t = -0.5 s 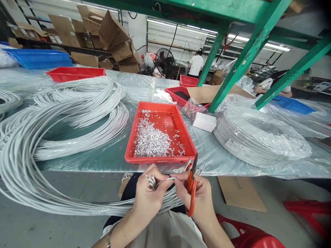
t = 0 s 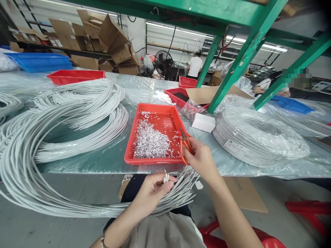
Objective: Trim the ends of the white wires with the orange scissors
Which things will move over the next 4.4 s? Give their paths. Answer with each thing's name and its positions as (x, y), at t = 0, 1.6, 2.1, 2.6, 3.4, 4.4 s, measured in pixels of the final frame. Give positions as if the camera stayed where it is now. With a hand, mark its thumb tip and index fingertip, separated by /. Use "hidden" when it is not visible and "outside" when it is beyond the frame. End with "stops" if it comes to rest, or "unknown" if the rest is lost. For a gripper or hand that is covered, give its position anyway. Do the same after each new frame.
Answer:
orange scissors: (185, 143) (188, 191) (185, 183) (183, 174) (188, 181) (188, 181)
large bundle of white wires: (34, 183) (20, 197) (12, 206) (4, 215) (26, 188) (30, 186)
left hand: (175, 182)/(177, 184) (169, 180)/(165, 183) unknown
right hand: (181, 150)/(180, 143) (194, 205)/(182, 183) unknown

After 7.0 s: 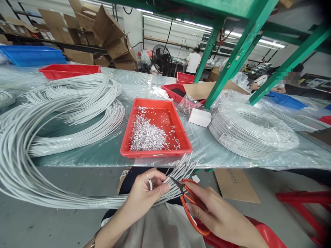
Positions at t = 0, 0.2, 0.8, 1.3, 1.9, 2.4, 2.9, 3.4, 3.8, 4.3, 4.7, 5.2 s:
orange scissors: (188, 198) (188, 197) (185, 188) (185, 178) (187, 182) (184, 184) (185, 176) (182, 184) (184, 178) (175, 127) (179, 181) (179, 180)
large bundle of white wires: (28, 178) (24, 181) (23, 184) (25, 178) (27, 176) (28, 176) (30, 175) (28, 176) (26, 176) (16, 178) (15, 184) (16, 183)
left hand: (171, 185)/(167, 185) (170, 185)/(164, 186) (172, 189)/(168, 200) (170, 186)/(167, 193) (169, 184)/(165, 189) (167, 179)/(164, 186) (170, 180)/(161, 185) (163, 174)/(161, 182) (171, 185)/(166, 188) (144, 161)/(154, 167) (156, 165)/(158, 164) (157, 167)/(161, 166)
right hand: (191, 204)/(179, 187) (189, 204)/(178, 189) (167, 195)/(173, 194) (172, 178)/(172, 185) (165, 185)/(166, 186) (164, 184)/(167, 182) (168, 176)/(168, 183) (163, 181)/(162, 180) (166, 175)/(164, 181) (170, 129)/(170, 119) (181, 194)/(170, 173) (182, 186)/(172, 175)

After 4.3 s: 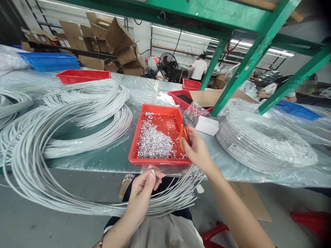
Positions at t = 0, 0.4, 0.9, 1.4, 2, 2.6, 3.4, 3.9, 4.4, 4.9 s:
orange scissors: (185, 136) (189, 194) (190, 193) (190, 192) (191, 197) (202, 189) (192, 193) (192, 195) (193, 187) (193, 188)
large bundle of white wires: (39, 183) (37, 189) (38, 188) (40, 185) (45, 183) (44, 187) (46, 181) stops
left hand: (155, 171)/(164, 177) (167, 176)/(168, 174) (167, 177)/(171, 177) (167, 177)/(171, 178) (168, 181)/(165, 192) (166, 185)/(158, 200) (175, 182)/(176, 200) (174, 181)/(174, 199) (174, 179)/(171, 185) (172, 182)/(173, 197)
right hand: (180, 138)/(180, 127) (192, 208)/(180, 185) (192, 200)/(182, 186) (192, 199)/(181, 181) (195, 202)/(181, 186) (192, 193)/(184, 181) (172, 187)/(175, 190) (175, 186)/(177, 189) (173, 182)/(178, 184) (171, 188)/(176, 189)

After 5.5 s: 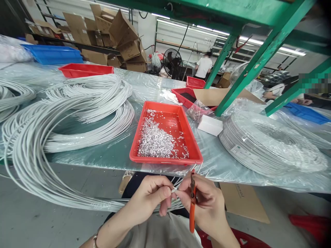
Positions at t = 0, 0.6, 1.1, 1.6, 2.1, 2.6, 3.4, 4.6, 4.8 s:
orange scissors: (193, 200) (200, 154) (185, 174) (187, 179) (186, 177) (188, 175) (193, 180) (192, 185) (192, 187)
large bundle of white wires: (37, 178) (35, 177) (35, 176) (33, 179) (35, 177) (32, 180) (25, 186) (33, 180) (34, 179)
left hand: (175, 187)/(175, 199) (175, 182)/(167, 185) (173, 176)/(171, 180) (165, 178)/(171, 181) (166, 178)/(171, 184) (173, 182)/(168, 189) (173, 188)/(173, 199) stops
right hand: (177, 192)/(182, 198) (189, 153)/(187, 154) (168, 176)/(170, 176) (171, 179)/(180, 184) (169, 184)/(179, 185) (171, 171)/(175, 179) (171, 191)/(179, 188) (172, 183)/(177, 187) (174, 184)/(177, 190)

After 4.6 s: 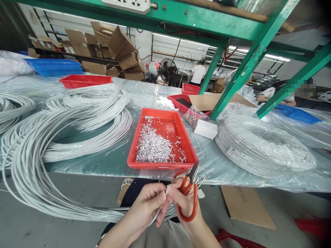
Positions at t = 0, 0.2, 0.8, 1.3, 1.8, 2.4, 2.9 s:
orange scissors: (188, 188) (187, 190) (189, 193) (188, 187) (190, 189) (190, 190) (194, 193)
left hand: (170, 191)/(169, 203) (171, 191)/(170, 203) (170, 193)/(169, 201) (174, 192)/(166, 201) (174, 199)/(168, 206) (175, 205)/(170, 210) (176, 200)/(170, 206)
right hand: (168, 186)/(174, 190) (170, 187)/(174, 193) (170, 198)/(174, 193) (169, 185)/(174, 191) (170, 199)/(167, 189) (174, 200)/(172, 197) (170, 203)/(176, 197)

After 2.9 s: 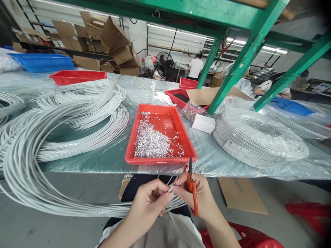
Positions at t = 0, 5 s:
large bundle of white wires: (30, 185) outside
left hand: (175, 193)/(169, 200) (99, 139)/(90, 151)

